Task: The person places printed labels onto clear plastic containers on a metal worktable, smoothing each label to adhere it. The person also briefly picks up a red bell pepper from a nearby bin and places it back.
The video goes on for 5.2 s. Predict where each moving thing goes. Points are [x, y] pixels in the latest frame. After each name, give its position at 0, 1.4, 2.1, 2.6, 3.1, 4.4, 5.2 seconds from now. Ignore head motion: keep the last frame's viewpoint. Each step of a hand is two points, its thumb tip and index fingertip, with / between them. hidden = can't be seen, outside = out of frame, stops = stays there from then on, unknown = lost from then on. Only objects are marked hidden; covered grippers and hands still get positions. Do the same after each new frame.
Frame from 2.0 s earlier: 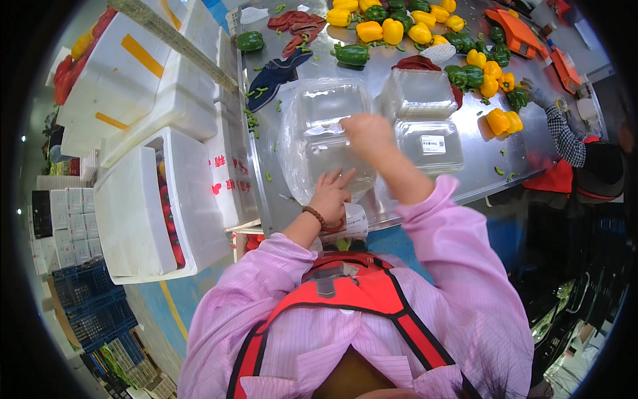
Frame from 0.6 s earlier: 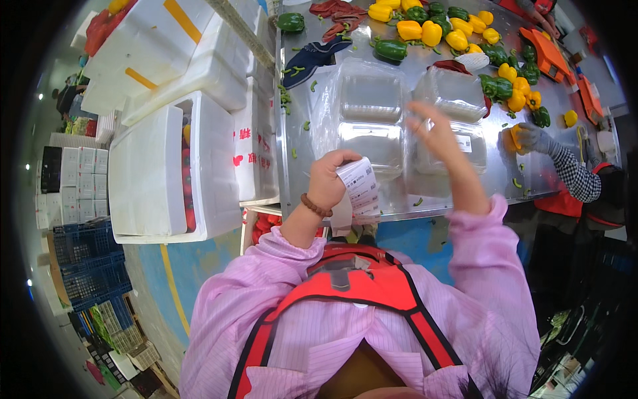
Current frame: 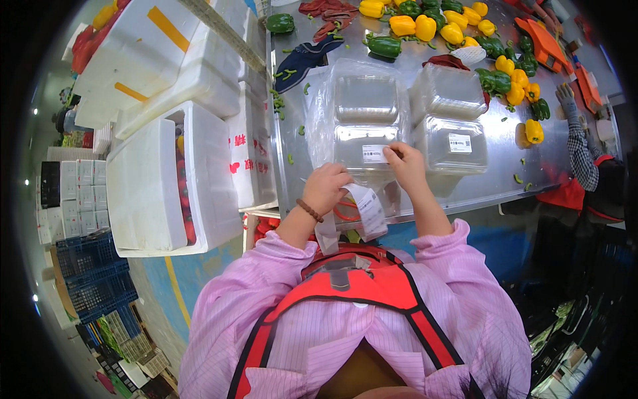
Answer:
strip of printed labels: [367, 209] [357, 195] [372, 207] [370, 203] [374, 183] [355, 201] [353, 199]
clear plastic clamshell container: [450, 120] [450, 120] [447, 37] [460, 118] [453, 121] stops
clear plastic clamshell container: [366, 124] [369, 123] [449, 40] [460, 115] [452, 121] stops
left hand: [347, 189]/[349, 184] [348, 184]/[352, 178] [359, 184]/[362, 180] [355, 183]/[359, 179] [356, 161]/[361, 154] [341, 179]/[342, 174] [343, 185]/[341, 182]
right hand: [386, 151]/[387, 148] [396, 153]/[407, 132] [514, 69]/[518, 65] [486, 161]/[485, 146] [438, 113]/[442, 96] [385, 160]/[395, 144] [389, 176]/[403, 156]

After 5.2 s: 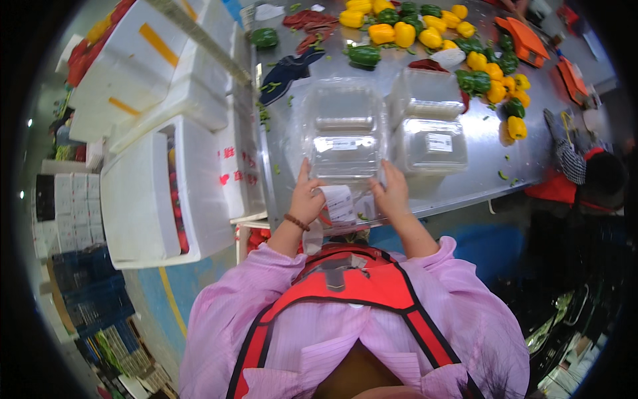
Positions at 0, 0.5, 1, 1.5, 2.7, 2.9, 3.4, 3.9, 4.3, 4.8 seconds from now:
strip of printed labels: [338, 204] [346, 212] [353, 212] [355, 213] [348, 190] [347, 192] [359, 210] [355, 213] [346, 210] [341, 206]
clear plastic clamshell container: [345, 133] [343, 134] [404, 70] [452, 79] [427, 116] stops
left hand: [327, 192]/[326, 189] [333, 200]/[335, 197] [338, 195]/[339, 194] [339, 197]/[342, 194] [331, 169]/[337, 166] [335, 169]/[338, 161] [331, 197]/[329, 189] [339, 192]/[336, 184] [332, 201]/[327, 195] [328, 194]/[327, 184]
right hand: [371, 181]/[384, 161] [363, 147]/[360, 132] [449, 94]/[442, 83] [505, 114]/[501, 100] [407, 123]/[405, 103] [357, 179]/[352, 154] [368, 162]/[368, 161] [365, 164]/[369, 154] [372, 193]/[383, 172] [370, 193]/[384, 174]

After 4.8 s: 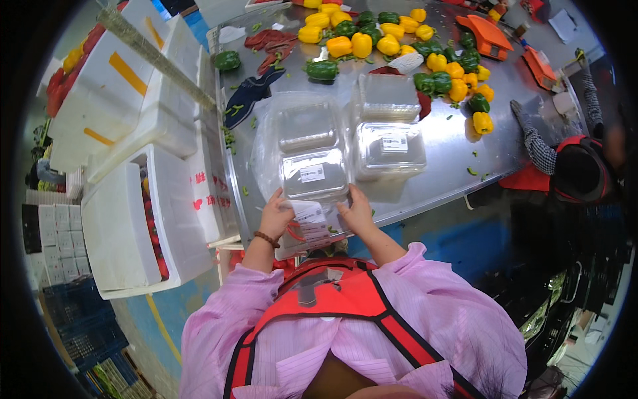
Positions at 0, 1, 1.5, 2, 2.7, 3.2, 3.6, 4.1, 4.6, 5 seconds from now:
strip of printed labels: [311, 220] [281, 206] [274, 199] [279, 194] [336, 226] [335, 205] [313, 217] [319, 211] [318, 210] [319, 203]
clear plastic clamshell container: [310, 152] [309, 151] [314, 149] [315, 149] [310, 145] [308, 132] [309, 142] [310, 141] [314, 137] [308, 135]
left hand: [297, 209]/[295, 200] [265, 183]/[276, 180] [262, 183]/[274, 175] [264, 177]/[279, 171] [319, 201]/[313, 196] [316, 194]/[318, 187] [303, 180]/[314, 188] [305, 168]/[309, 164] [311, 168]/[314, 163] [312, 165]/[315, 160]
right hand: [339, 205]/[351, 184] [336, 200]/[349, 180] [344, 196]/[354, 170] [333, 183]/[327, 165] [316, 137]/[316, 135] [326, 135]/[320, 130] [318, 174]/[314, 156] [318, 168]/[318, 151] [323, 157]/[325, 142] [323, 166]/[323, 143]

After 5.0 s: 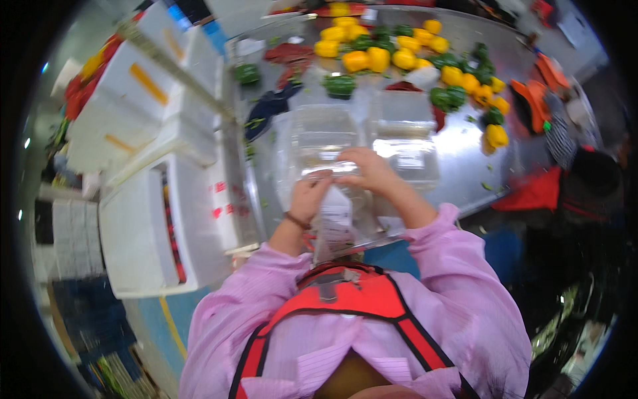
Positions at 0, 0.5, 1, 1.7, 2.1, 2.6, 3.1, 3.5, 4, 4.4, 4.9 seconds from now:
strip of printed labels: [336, 217] [345, 217] [345, 226] [337, 229] [321, 240] [246, 286] [208, 281] [179, 306] [173, 306] [178, 308] [177, 300]
clear plastic clamshell container: [327, 152] [325, 155] [328, 156] [329, 104] [408, 145] [404, 144] [406, 140] [403, 138] stops
white foam box lid: [136, 231] [136, 231] [136, 231] [136, 231] [136, 231] [136, 231] [137, 230] [121, 239] [127, 250] [132, 250] [115, 234]
large red bell pepper: hidden hidden hidden hidden hidden hidden hidden [163, 234] [163, 234] [162, 236] [371, 131]
left hand: [330, 180]/[333, 176] [337, 178]/[342, 176] [337, 196]/[342, 197] [332, 195]/[331, 185] [320, 205]/[319, 205] [186, 278]/[190, 273] [155, 267]/[166, 259] [121, 298]/[123, 287] [130, 308]/[128, 298] [138, 312]/[135, 303] [124, 302]/[127, 298]
right hand: [341, 182]/[341, 159] [348, 182]/[346, 159] [357, 126]/[353, 123] [375, 93]/[372, 85] [462, 131]/[455, 120] [448, 163]/[442, 134] [424, 99]/[428, 84] [414, 111]/[421, 91] [226, 187]/[215, 169] [175, 242]/[162, 222] [398, 133]/[382, 121]

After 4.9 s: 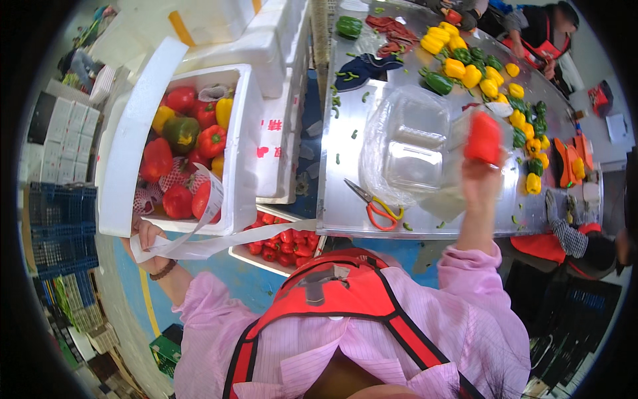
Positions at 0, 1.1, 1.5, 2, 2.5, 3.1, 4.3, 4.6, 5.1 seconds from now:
strip of printed labels: [199, 242] [192, 259] [194, 270] [267, 261] [374, 245] [441, 239] [409, 228] [404, 228] [386, 204]
white foam box lid: [138, 135] [144, 161] [148, 154] [165, 141] stops
large red bell pepper: [483, 140] hidden hidden hidden [516, 172] stops
small red bell pepper: [211, 141] [200, 144] [193, 143] [437, 175] [512, 205] [559, 200] hidden hidden hidden
left hand: [121, 230]/[127, 225] [116, 244]/[120, 217] [117, 250]/[120, 220] [215, 223]/[230, 214] [369, 196]/[384, 188] [434, 238]/[442, 201] [402, 197]/[400, 189] [395, 198]/[395, 190] [381, 195]/[380, 185]
right hand: [503, 152]/[488, 135] [227, 138]/[217, 118] [216, 144]/[208, 114] [462, 172]/[430, 157] [518, 210]/[510, 206] [453, 233]/[438, 224] [418, 166]/[418, 165] [419, 177]/[427, 163] [413, 201]/[430, 180]

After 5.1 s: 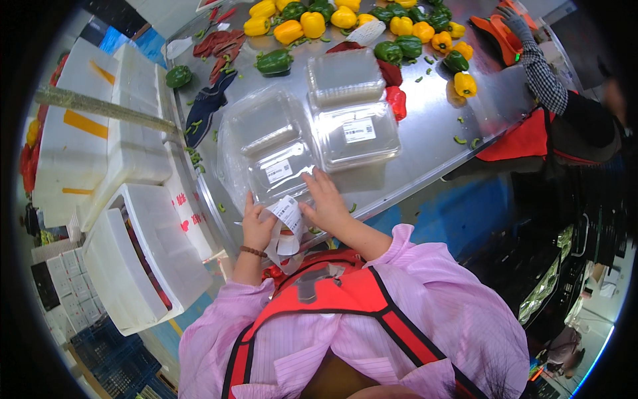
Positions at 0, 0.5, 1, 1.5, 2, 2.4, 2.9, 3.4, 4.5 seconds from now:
strip of printed labels: [287, 217] [267, 218] [309, 214] [306, 216] [308, 215] [310, 216] [311, 216] [287, 218] [283, 226]
clear plastic clamshell container: [274, 150] [271, 149] [269, 122] [334, 67] [356, 110] [353, 93] [350, 106] [343, 108] [343, 108]
left hand: [275, 214]/[271, 205] [252, 212]/[247, 213] [298, 207]/[294, 201] [294, 209]/[291, 203] [296, 209]/[292, 202] [299, 209]/[294, 202] [298, 209]/[294, 204] [278, 214]/[277, 209] [272, 212]/[268, 210]
right hand: [303, 205]/[306, 174] [288, 172]/[277, 153] [276, 114]/[268, 109] [405, 110]/[403, 102] [408, 135]/[397, 129] [416, 105]/[406, 95] [348, 103]/[347, 70] [292, 213]/[285, 197] [305, 191]/[312, 164]

